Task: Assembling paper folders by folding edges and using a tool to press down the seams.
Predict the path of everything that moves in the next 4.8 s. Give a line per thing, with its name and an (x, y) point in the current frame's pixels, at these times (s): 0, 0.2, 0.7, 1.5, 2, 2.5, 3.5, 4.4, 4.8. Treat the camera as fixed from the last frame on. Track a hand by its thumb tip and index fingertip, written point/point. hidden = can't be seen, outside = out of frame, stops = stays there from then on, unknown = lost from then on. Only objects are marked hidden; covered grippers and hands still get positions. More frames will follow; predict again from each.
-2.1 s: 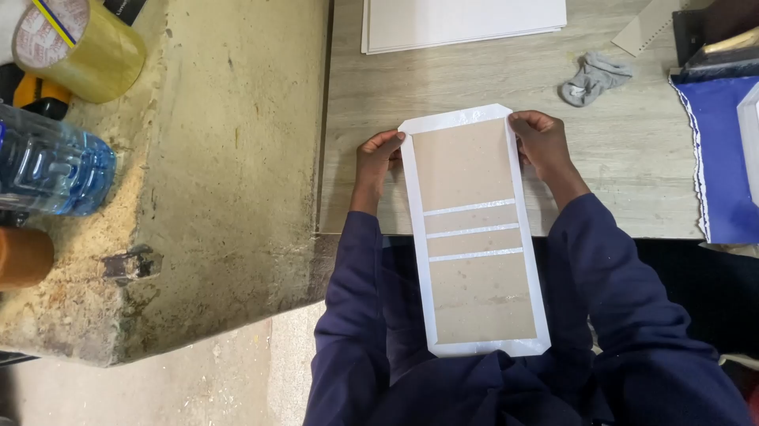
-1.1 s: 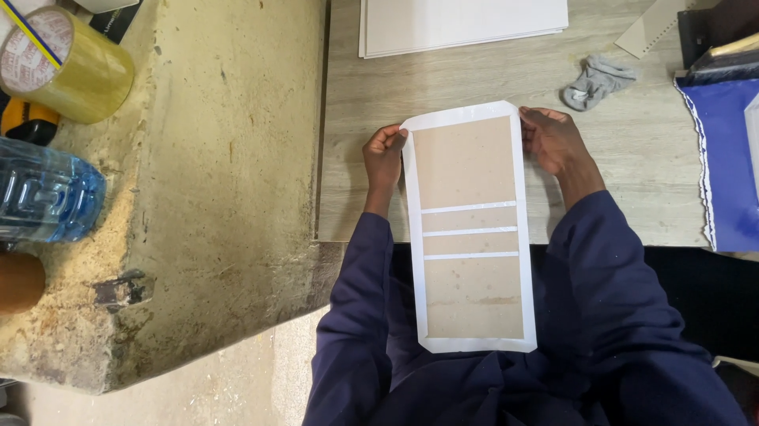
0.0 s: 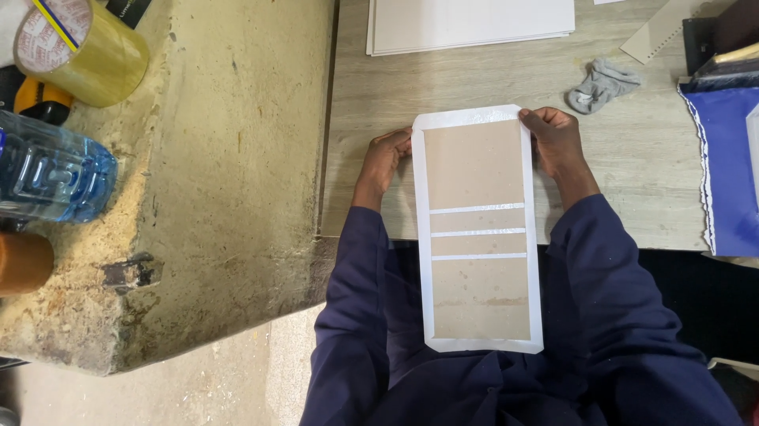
white paper-covered cardboard folder: (477, 228) (477, 227) (481, 231) (481, 230) (482, 230) (481, 229) (482, 230) (481, 212) (494, 202)
small grey cloth: (601, 85) (601, 85) (601, 85) (601, 85) (601, 85) (601, 85) (503, 102) (585, 111) (585, 111)
left hand: (412, 130)/(416, 130) (414, 129)/(415, 133) (427, 130)/(431, 128) (425, 164)/(438, 145) (438, 156)/(441, 136) (436, 154)/(440, 140) (433, 158)/(439, 147) (397, 158)/(393, 145) (393, 179)/(387, 172)
right hand: (518, 109)/(528, 124) (518, 110)/(527, 126) (535, 124)/(527, 127) (448, 162)/(453, 141) (472, 160)/(464, 138) (482, 156)/(503, 142) (491, 140)/(490, 143) (413, 278)/(423, 271) (718, 36)/(705, 50)

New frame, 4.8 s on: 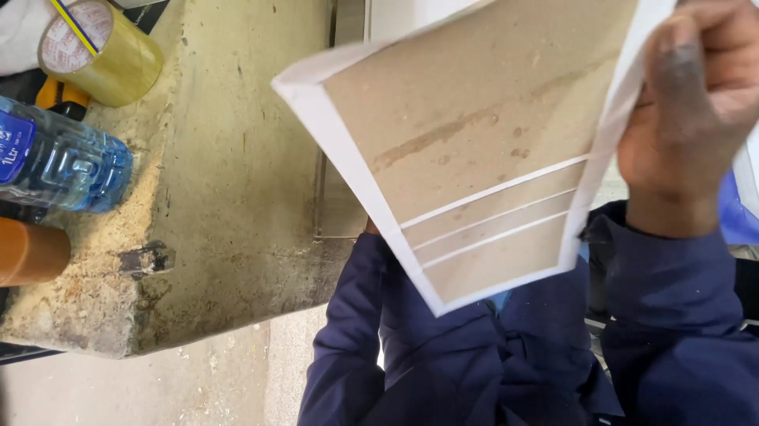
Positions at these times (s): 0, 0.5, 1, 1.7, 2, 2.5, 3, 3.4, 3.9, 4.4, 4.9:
white paper-covered cardboard folder: (492, 189) (458, 206) (458, 205) (461, 202) (463, 204) (461, 203) (461, 204) (461, 203) (469, 207) stops
left hand: (393, 183)/(387, 177) (385, 149)/(401, 148) (391, 126)/(396, 122) (399, 121)/(399, 114) (401, 121)/(401, 118) (397, 123)/(398, 118) (397, 122)/(398, 122) (401, 119)/(403, 122) (409, 126)/(412, 124) (411, 132)/(418, 128) (426, 157)/(422, 127)
right hand: (681, 27)/(672, 41) (516, 145)/(512, 145) (496, 99)/(495, 99) (494, 100)/(498, 101) (500, 97)/(504, 104) (494, 101)/(500, 113) (490, 99)/(499, 113) (492, 99)/(499, 112) (504, 113)/(500, 110) (425, 151)/(433, 123) (431, 152)/(436, 144)

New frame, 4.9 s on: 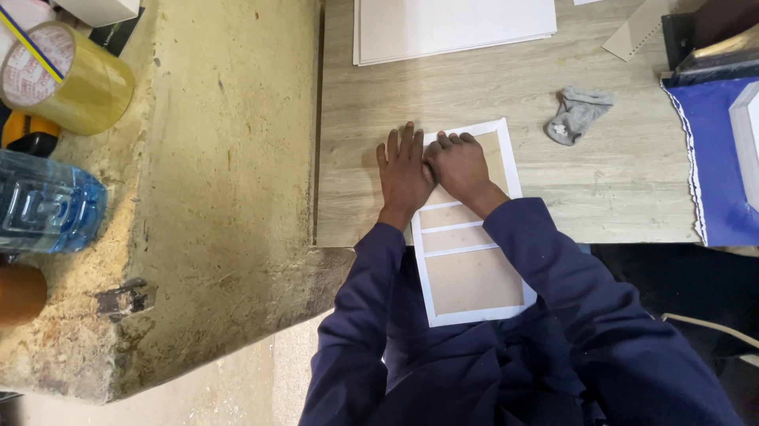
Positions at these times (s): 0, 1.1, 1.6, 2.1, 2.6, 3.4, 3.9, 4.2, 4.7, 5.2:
white paper-covered cardboard folder: (470, 220) (470, 219) (469, 218) (469, 218) (470, 219) (403, 156) (460, 173) stops
small grey cloth: (576, 114) (563, 99) (488, 101) (445, 134) (531, 146) (517, 217) (531, 253) (507, 208) (475, 183) (454, 115)
left hand: (425, 165)/(420, 133) (423, 164)/(421, 138) (419, 162)/(419, 143) (415, 162)/(415, 149) (380, 242)/(387, 277) (393, 172)/(379, 138) (423, 185)/(410, 159) (418, 182)/(399, 158) stops
right hand: (430, 159)/(434, 150) (575, 101)/(578, 103) (493, 109)/(489, 101) (442, 143)/(445, 132) (530, 145)/(538, 141) (501, 223)/(507, 215) (509, 260)/(515, 251) (506, 197)/(509, 187) (484, 190)/(483, 190) (460, 117)/(460, 116)

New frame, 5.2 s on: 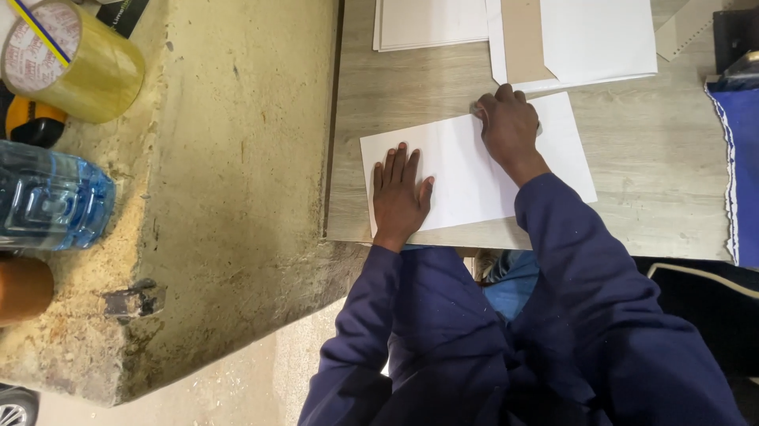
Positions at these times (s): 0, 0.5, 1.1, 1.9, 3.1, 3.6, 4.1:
small grey cloth: (478, 110) (466, 189) (463, 201) (444, 191) (440, 161) (439, 170) (449, 217)
right hand: (481, 110)/(481, 109) (472, 195)/(471, 199) (472, 208)/(469, 210) (453, 194)/(448, 196) (446, 164)/(444, 167) (449, 173)/(447, 178) (455, 222)/(457, 225)

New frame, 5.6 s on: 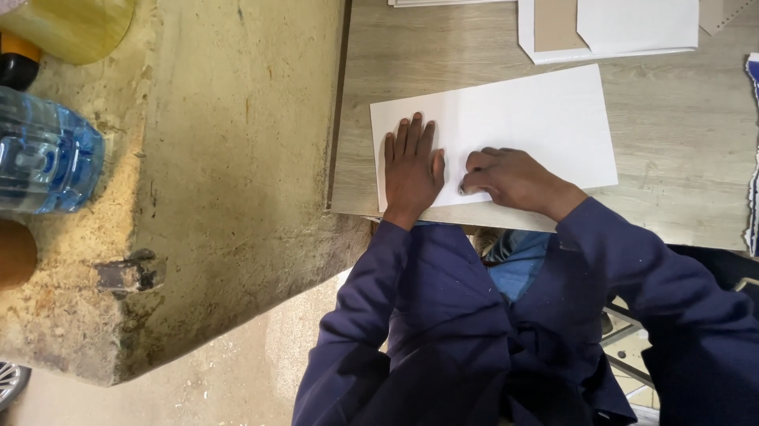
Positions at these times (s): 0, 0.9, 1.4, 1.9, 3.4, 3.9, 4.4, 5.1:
small grey cloth: (464, 189) (458, 166) (464, 193) (460, 167) hidden hidden (528, 138) hidden
right hand: (487, 187)/(466, 190) (485, 173)/(463, 172) (487, 196)/(464, 197) (485, 167)/(465, 169) (463, 168)/(462, 171) (464, 181)/(466, 185) (460, 150)/(466, 157) (462, 181)/(466, 192)

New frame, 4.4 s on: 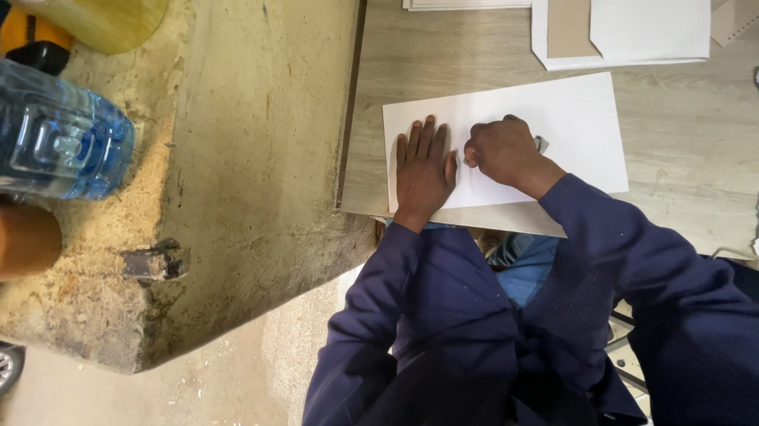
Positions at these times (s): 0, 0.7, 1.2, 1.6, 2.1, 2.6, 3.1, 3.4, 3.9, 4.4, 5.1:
small grey cloth: (540, 144) hidden hidden hidden hidden hidden hidden hidden (543, 168) hidden hidden
right hand: (471, 154)/(477, 161) (473, 185)/(477, 195) (476, 197)/(474, 201) (483, 178)/(482, 179) (527, 131)/(523, 135) (471, 164)/(474, 162) (618, 161)/(622, 160) (585, 130)/(590, 132) (547, 176)/(554, 179) (608, 116)/(615, 121) (587, 75)/(601, 80)

